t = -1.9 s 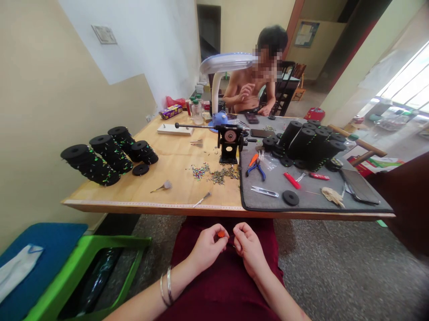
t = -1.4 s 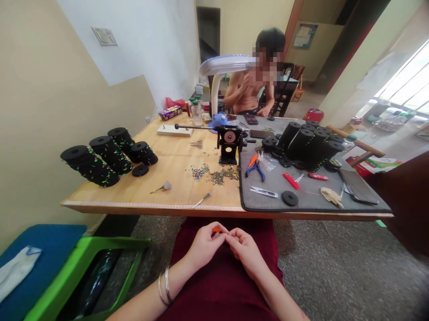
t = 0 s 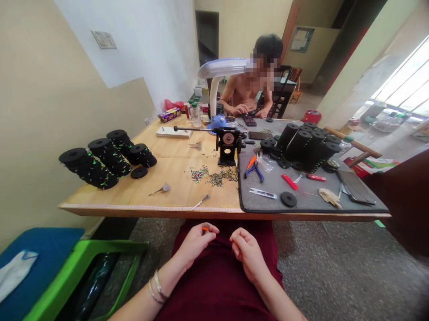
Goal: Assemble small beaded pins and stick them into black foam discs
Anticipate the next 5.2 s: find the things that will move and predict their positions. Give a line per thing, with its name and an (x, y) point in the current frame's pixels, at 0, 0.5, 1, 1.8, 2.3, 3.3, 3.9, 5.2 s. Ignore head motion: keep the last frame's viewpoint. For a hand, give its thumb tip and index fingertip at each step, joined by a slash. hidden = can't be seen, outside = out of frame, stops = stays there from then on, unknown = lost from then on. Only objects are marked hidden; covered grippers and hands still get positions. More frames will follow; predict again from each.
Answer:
orange-headed pin bundle: (204, 229) (211, 225) (213, 229) (198, 204) (190, 192) stops
gray pin bundle with white stem: (202, 202) (202, 202) (202, 202) (204, 199) (223, 239) (227, 234) (226, 243) (226, 233)
left hand: (218, 233)/(218, 232) (226, 228)/(223, 232) (224, 230)/(224, 236) (202, 198)/(201, 196) (228, 231)/(221, 231) (231, 236)/(224, 237) (230, 231)/(226, 234) (228, 233)/(229, 237)
right hand: (233, 234)/(233, 241) (232, 231)/(227, 232) (225, 236)/(229, 241) (235, 227)/(237, 234) (237, 226)/(237, 233) (229, 230)/(232, 236) (233, 229)/(235, 238) (231, 229)/(231, 234)

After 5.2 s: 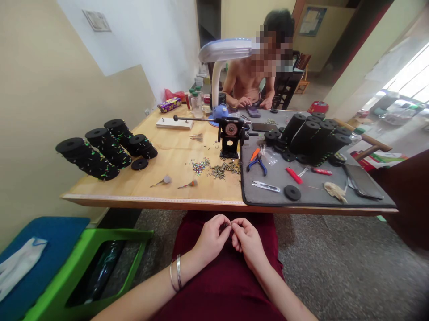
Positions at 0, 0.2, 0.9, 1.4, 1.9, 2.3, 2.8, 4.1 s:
gray pin bundle with white stem: (229, 226) (229, 226) (225, 227) (224, 228) (219, 227) (209, 222) (216, 235) (224, 233)
left hand: (231, 226)/(231, 230) (231, 227)/(231, 231) (233, 231)/(231, 230) (230, 230)/(231, 233) (230, 222)/(230, 223) (220, 215)/(220, 216) (233, 221)/(229, 227) (232, 224)/(223, 224)
right hand: (233, 222)/(233, 226) (234, 222)/(235, 226) (239, 220)/(241, 227) (235, 222)/(237, 228) (232, 235)/(235, 238) (238, 232)/(240, 234) (234, 230)/(237, 235) (237, 219)/(238, 226)

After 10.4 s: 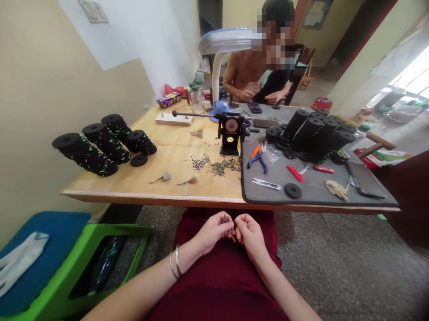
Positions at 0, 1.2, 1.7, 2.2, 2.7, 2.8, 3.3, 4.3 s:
gray pin bundle with white stem: (232, 231) (226, 230) (226, 230) (226, 230) (226, 232) (225, 232) (225, 232) (227, 224)

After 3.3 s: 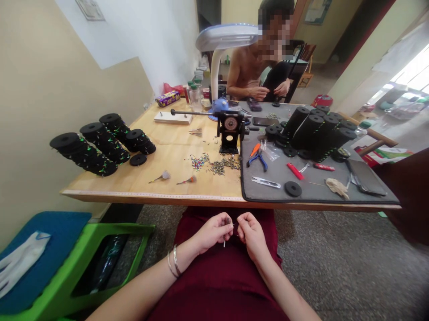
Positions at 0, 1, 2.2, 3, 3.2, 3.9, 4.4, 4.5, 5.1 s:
gray pin bundle with white stem: (225, 231) (227, 223) (211, 221) (213, 225) (214, 225) (218, 199) (212, 191) (211, 190) (205, 182)
left hand: (235, 226)/(230, 227) (233, 223)/(233, 226) (220, 208)/(219, 210) (228, 214)/(224, 220) (229, 215)/(224, 222) (223, 200)/(222, 198) (211, 176)/(213, 174) (213, 174)/(215, 173) (239, 176)/(239, 177)
right hand: (239, 216)/(241, 222) (235, 218)/(236, 223) (237, 227)/(239, 229) (240, 215)/(230, 219) (237, 215)/(229, 216) (238, 218)/(240, 225) stops

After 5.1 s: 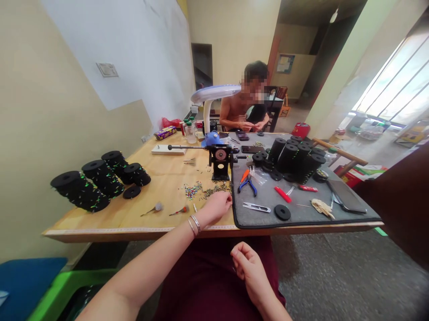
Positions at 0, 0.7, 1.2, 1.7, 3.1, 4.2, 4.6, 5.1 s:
left hand: (230, 202)/(230, 203) (228, 204)/(232, 207) (221, 249)/(221, 247) (221, 247)/(222, 248) (222, 246)/(222, 251) (224, 249)/(225, 252) (224, 249)/(225, 251) (220, 241)/(217, 245)
right hand: (233, 248)/(236, 256) (237, 246)/(240, 254) (223, 255)/(226, 263) (220, 255)/(224, 263) (221, 255)/(224, 262) (223, 249)/(225, 257) (225, 248)/(226, 257) (222, 253)/(224, 260)

